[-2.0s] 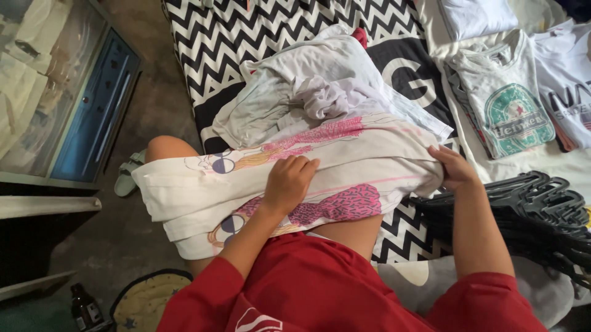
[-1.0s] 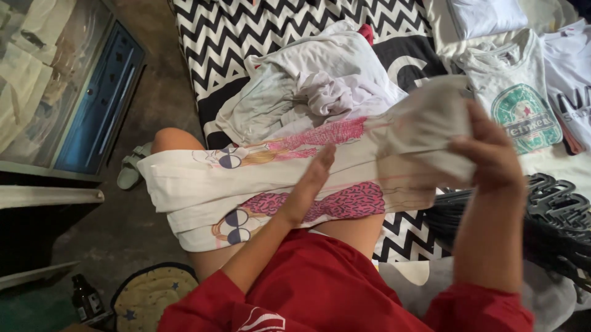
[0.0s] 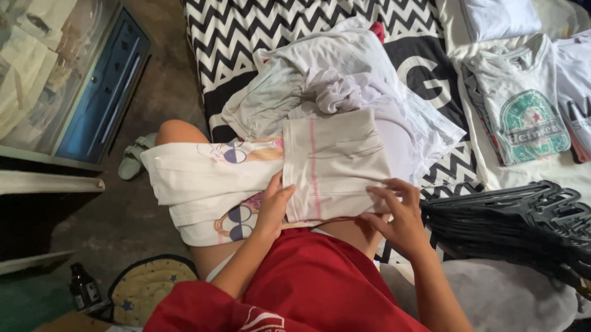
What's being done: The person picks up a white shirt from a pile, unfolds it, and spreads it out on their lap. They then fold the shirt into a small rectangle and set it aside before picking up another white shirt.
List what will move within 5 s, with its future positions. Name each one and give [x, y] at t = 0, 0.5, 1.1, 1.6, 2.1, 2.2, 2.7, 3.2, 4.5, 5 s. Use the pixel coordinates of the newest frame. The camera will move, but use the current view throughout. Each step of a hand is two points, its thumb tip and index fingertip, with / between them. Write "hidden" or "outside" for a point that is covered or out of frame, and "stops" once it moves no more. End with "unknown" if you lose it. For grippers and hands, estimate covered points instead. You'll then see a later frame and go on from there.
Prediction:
white tank top with pink cartoon print: [280, 179] [283, 181] [280, 181] [278, 179] [280, 182] [280, 184] [276, 185] [211, 176] [207, 194] [209, 194]
left hand: [293, 185]/[291, 167] [306, 176]/[301, 172] [304, 172]/[305, 161] [297, 190]/[292, 170] [311, 203]/[297, 174] [309, 202]/[289, 172] [297, 200]/[283, 169] [116, 171]/[181, 154] [171, 211]/[175, 215] [196, 202]/[174, 192]
right hand: [367, 215]/[373, 188] [400, 175]/[398, 168] [394, 172]/[393, 167] [395, 139]/[393, 137] [372, 103]/[379, 105] [372, 116]/[384, 119] [370, 164]/[382, 167] [181, 193]/[184, 179] [241, 210]/[247, 202] [233, 179]/[227, 172]

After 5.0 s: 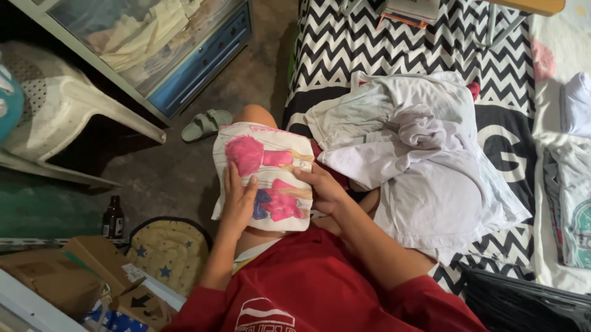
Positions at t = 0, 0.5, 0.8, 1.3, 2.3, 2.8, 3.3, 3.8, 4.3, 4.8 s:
white tank top with pink cartoon print: [265, 175] [263, 111] [255, 165] [256, 174] [264, 169] [270, 177] [282, 181] [296, 176] [553, 162] outside
left hand: [251, 178]/[231, 162] [171, 104]/[221, 91] [206, 140]/[222, 133] [235, 200]/[227, 196] [231, 167]/[224, 167] [232, 142]/[217, 119] [254, 145]/[241, 145] [259, 140]/[256, 144] [502, 105]/[492, 96] outside
right hand: [296, 169]/[289, 161] [265, 115]/[240, 88] [264, 216]/[245, 219] [293, 194]/[297, 179] [305, 195]/[305, 198] [301, 189]/[305, 184] [318, 205]/[309, 202] [324, 202]/[313, 192] [546, 216]/[537, 192] outside

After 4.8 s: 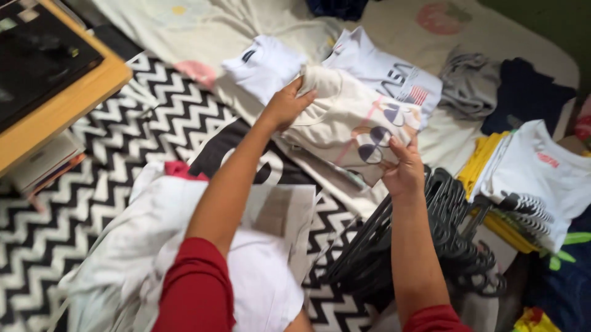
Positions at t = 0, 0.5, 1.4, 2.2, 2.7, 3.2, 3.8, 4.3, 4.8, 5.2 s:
white tank top with pink cartoon print: [349, 123] [342, 117] [270, 197] stops
plain lavender-white shirt: [254, 281] [254, 281] [231, 249] [230, 244] [230, 240] [225, 245] [238, 248] [230, 272] [219, 257] [224, 246]
left hand: [315, 97]/[309, 79] [312, 124]/[299, 111] outside/[217, 320] [233, 296]/[217, 278] [210, 281]/[214, 279] outside outside outside outside outside/[114, 331]
right hand: [391, 141]/[398, 119] [369, 153]/[377, 149] [281, 246]/[274, 232] [228, 267]/[222, 252] [223, 280]/[232, 277] [287, 234]/[294, 230] [227, 273]/[219, 264] outside [211, 297]/[200, 265] [162, 327]/[142, 327]

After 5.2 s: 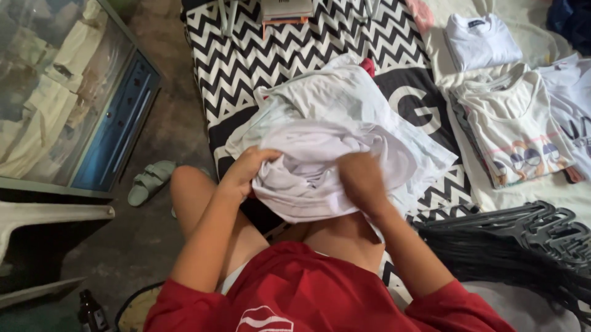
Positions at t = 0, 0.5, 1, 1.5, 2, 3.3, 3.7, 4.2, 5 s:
plain lavender-white shirt: [323, 168] [306, 158] [298, 148] [286, 147] [297, 164] [275, 170] [274, 180] [271, 178] [269, 177]
left hand: [280, 158]/[288, 152] [227, 121]/[241, 123] [219, 122]/[230, 122] [312, 160]/[315, 147] [258, 178]/[258, 173] [276, 187]/[274, 176] [242, 180]/[255, 169] [238, 178]/[262, 168] [234, 186]/[230, 172]
right hand: [342, 164]/[345, 151] [332, 175]/[333, 170] [398, 140]/[402, 138] [340, 137]/[343, 133] [390, 127]/[389, 126] [292, 211]/[303, 193] [304, 165]/[298, 168] [291, 169]/[296, 163] [321, 127]/[314, 135]

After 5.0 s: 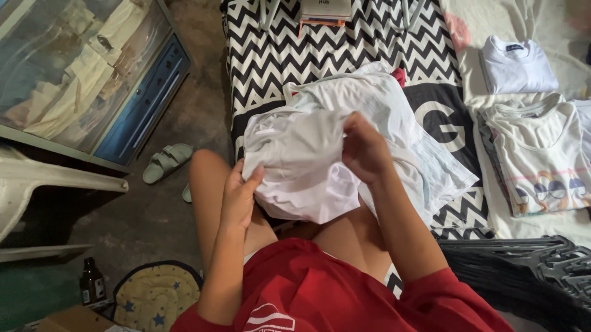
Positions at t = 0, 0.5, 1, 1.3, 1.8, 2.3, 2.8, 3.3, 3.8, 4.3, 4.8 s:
plain lavender-white shirt: [300, 164] [299, 164] [311, 135] [303, 150] [299, 145] [298, 148] [280, 148] [279, 142] [285, 141] [240, 153] [258, 152]
left hand: [264, 169]/[261, 155] [256, 164]/[247, 151] [301, 183]/[305, 180] [285, 168]/[288, 161] [223, 120]/[226, 123] [245, 131]/[246, 130] [203, 139]/[208, 130] [281, 164]/[279, 156] [287, 178]/[288, 169] [120, 134]/[72, 122] [309, 200]/[303, 182]
right hand: [360, 121]/[352, 128] [350, 107]/[361, 94] [344, 1]/outside [323, 131]/[327, 110] [389, 128]/[382, 130] [299, 147]/[298, 135] [311, 116]/[314, 117] [303, 122]/[298, 127] [300, 129]/[295, 133] [323, 186]/[327, 156] [313, 183]/[313, 176]

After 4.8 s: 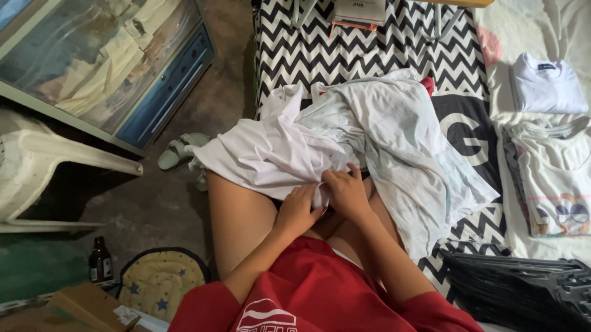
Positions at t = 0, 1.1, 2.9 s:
plain lavender-white shirt: [275, 152] [261, 116] [138, 90]
left hand: [323, 206]/[318, 187] [242, 191]/[229, 186] outside
right hand: [327, 188]/[328, 181] [313, 33]/[312, 35] unknown

